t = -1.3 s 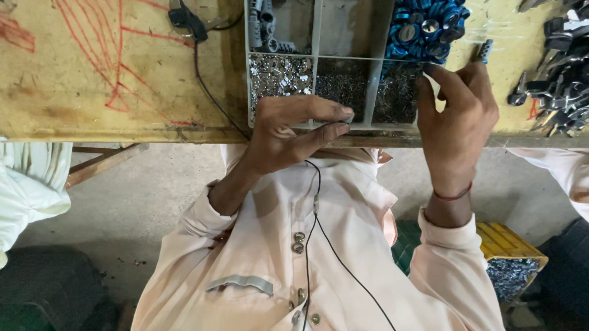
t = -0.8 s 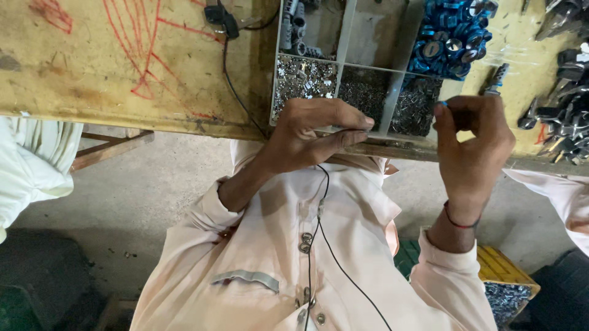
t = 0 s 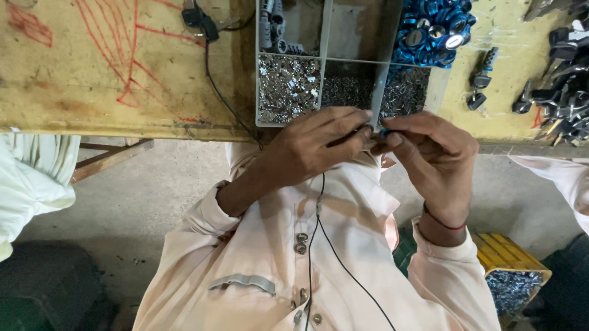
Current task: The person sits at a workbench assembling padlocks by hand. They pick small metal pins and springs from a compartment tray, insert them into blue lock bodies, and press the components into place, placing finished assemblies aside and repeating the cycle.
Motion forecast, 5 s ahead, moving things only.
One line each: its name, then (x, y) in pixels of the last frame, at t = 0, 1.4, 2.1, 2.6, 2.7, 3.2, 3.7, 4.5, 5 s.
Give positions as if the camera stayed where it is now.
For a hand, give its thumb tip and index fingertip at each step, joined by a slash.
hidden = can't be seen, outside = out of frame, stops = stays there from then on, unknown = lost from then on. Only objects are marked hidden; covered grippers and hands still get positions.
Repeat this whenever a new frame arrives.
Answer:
blue lock cap: (384, 132) (373, 126) (373, 137) hidden hidden hidden hidden hidden hidden
black keys with blue-capped lock cylinder: (481, 79) (503, 94) (376, 110) hidden hidden hidden hidden hidden hidden
left hand: (355, 150)/(361, 137) (369, 135)/(376, 113) (369, 151)/(373, 126) (321, 130)/(322, 120) (310, 114)/(306, 104) (305, 104)/(293, 103) (298, 102)/(295, 95) (335, 113)/(338, 102) (336, 114)/(336, 103)
right hand: (393, 136)/(394, 123) (499, 101)/(516, 92) (365, 160)/(397, 128) (426, 97)/(464, 60) (398, 104)/(413, 80) (350, 111)/(357, 103) (348, 111)/(353, 103) (350, 109)/(354, 95) (350, 106)/(359, 93)

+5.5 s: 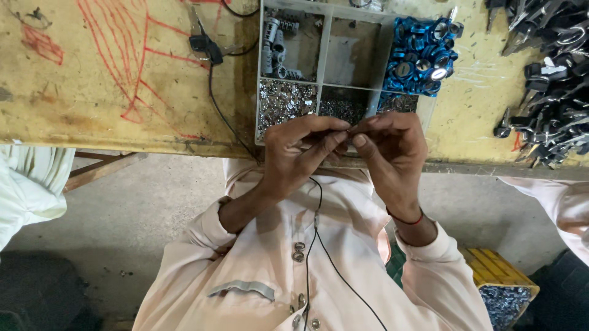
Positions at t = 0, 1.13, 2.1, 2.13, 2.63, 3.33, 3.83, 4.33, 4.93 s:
black keys with blue-capped lock cylinder: hidden hidden outside outside (549, 84) (463, 113) stops
left hand: (340, 135)/(343, 123) (347, 152)/(352, 142) (343, 157)/(346, 147) (342, 156)/(344, 147) (334, 150)/(334, 142) (327, 146)/(331, 140) (340, 148)/(342, 141) (322, 147)/(326, 141) (318, 141)/(323, 136)
right hand: (358, 138)/(377, 124) outside outside outside (533, 92)/(543, 91) (430, 128)/(437, 124) (385, 139)/(390, 128) (351, 137)/(353, 124) (333, 150)/(341, 144)

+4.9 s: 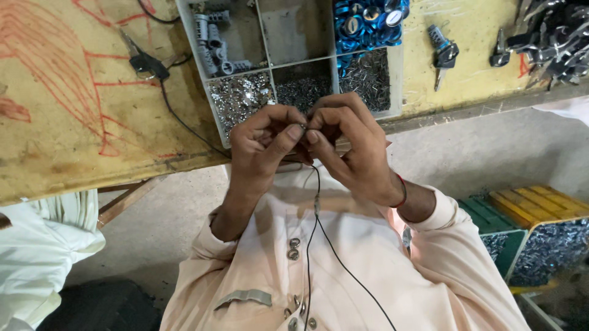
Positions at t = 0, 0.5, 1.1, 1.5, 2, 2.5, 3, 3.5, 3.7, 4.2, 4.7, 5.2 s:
grey lock cylinder: hidden hidden hidden hidden hidden hidden hidden (276, 9) (284, 5) (304, 55) (322, 99) (338, 139)
left hand: (294, 126)/(301, 119) (284, 112)/(288, 101) (308, 119)/(310, 110) (323, 125)/(327, 115) (319, 132)/(327, 122) (320, 147)/(320, 131) (315, 125)/(319, 118) (390, 284)/(400, 264) (391, 291)/(400, 288) (377, 280)/(397, 263) (369, 255)/(372, 241) (318, 150)/(323, 145)
right hand: (314, 131)/(319, 123) (324, 106)/(322, 98) (378, 89)/(383, 84) (342, 119)/(354, 112) (336, 132)/(342, 125) (330, 139)/(331, 133) outside (302, 3)/(301, 3) (305, 12)/(305, 5) (393, 261)/(349, 226) (396, 230)/(385, 219) (337, 141)/(335, 127)

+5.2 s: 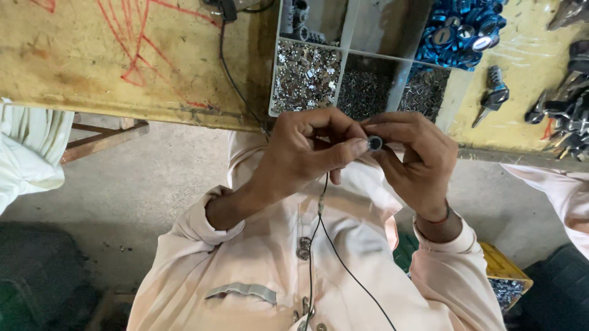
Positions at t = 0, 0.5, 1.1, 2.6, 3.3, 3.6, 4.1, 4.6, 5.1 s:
black keys with blue-capped lock cylinder: (494, 95) (494, 95) (494, 95) (494, 95) (494, 95) (494, 95) (494, 95) (512, 94) (517, 111)
grey lock cylinder: (375, 143) (369, 144) (362, 154) hidden (380, 144) (368, 134) (347, 118) stops
blue lock cap: hidden hidden hidden (431, 98) (385, 146) (375, 137) (357, 121) stops
left hand: (357, 148)/(359, 144) (357, 146)/(351, 146) (355, 158)/(347, 156) (366, 157)/(370, 146) (369, 155)/(366, 151) (378, 163)/(396, 141) (353, 123)/(363, 108) (353, 125)/(366, 112) (354, 127)/(363, 113)
right hand: (367, 145)/(376, 130) (381, 138)/(373, 125) (378, 153)/(366, 141) (431, 114)/(453, 90) (392, 149)/(386, 138) (388, 152)/(398, 119) (527, 123)/(534, 119) (496, 110)/(494, 102) (532, 115)/(515, 137)

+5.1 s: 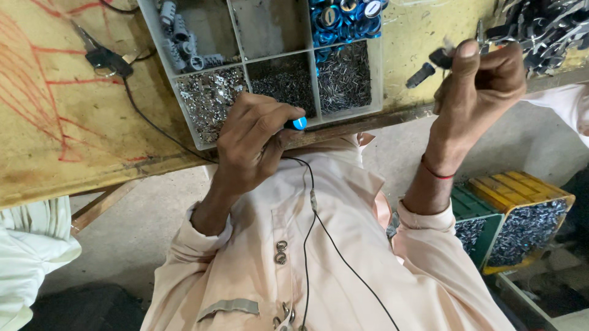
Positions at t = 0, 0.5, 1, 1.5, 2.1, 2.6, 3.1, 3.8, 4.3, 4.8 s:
black keys with blue-capped lock cylinder: (436, 64) (449, 65) (437, 72) hidden hidden hidden hidden hidden hidden hidden
grey lock cylinder: (289, 123) (290, 123) (299, 120) (308, 117) (306, 119) (304, 121) (324, 127) (349, 134) (437, 14) (437, 14)
blue lock cap: (299, 123) (300, 123) (314, 114) (317, 114) (316, 117) (315, 119) (318, 135) (366, 133) (435, 31) (435, 31)
pair of black-headed keys: hidden hidden hidden hidden hidden hidden (365, 129) (371, 142) (412, 61) (412, 61)
left hand: (297, 126)/(296, 112) (294, 126)/(298, 111) (317, 118)/(316, 99) (322, 121)/(321, 100) (320, 122)/(320, 101) (319, 127)/(321, 102) (318, 139)/(319, 114) (341, 153)/(335, 105) (255, 112)/(249, 111) (250, 110)/(241, 110)
right hand: (475, 51)/(470, 77) (498, 57)/(484, 71) (475, 8)/outside outside outside outside (368, 116)/(373, 96) (381, 141)/(376, 96) (380, 81)/(372, 68) (307, 94)/(308, 87)

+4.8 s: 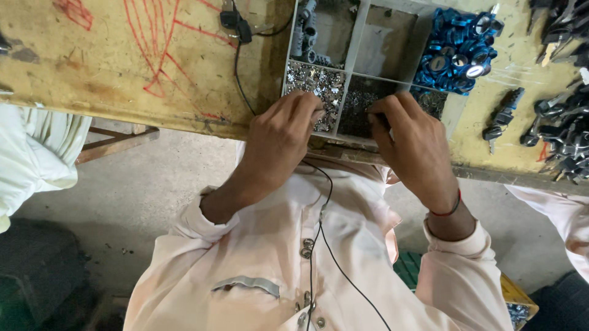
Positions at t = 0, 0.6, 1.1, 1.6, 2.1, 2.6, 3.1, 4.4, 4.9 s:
left hand: (319, 113)/(313, 110) (358, 140)/(362, 126) (353, 146)/(369, 128) (361, 164)/(365, 163) (366, 139)/(367, 130) (365, 138)/(367, 131) (376, 153)/(382, 150) (367, 166)/(373, 160) (361, 166)/(366, 164)
right hand: (372, 119)/(376, 113) (376, 136)/(377, 132) (373, 135)/(380, 133) (369, 163)/(384, 136) (415, 130)/(425, 123) (434, 119)/(440, 114) (385, 165)/(391, 158) (372, 168)/(385, 162) (379, 170)/(392, 152)

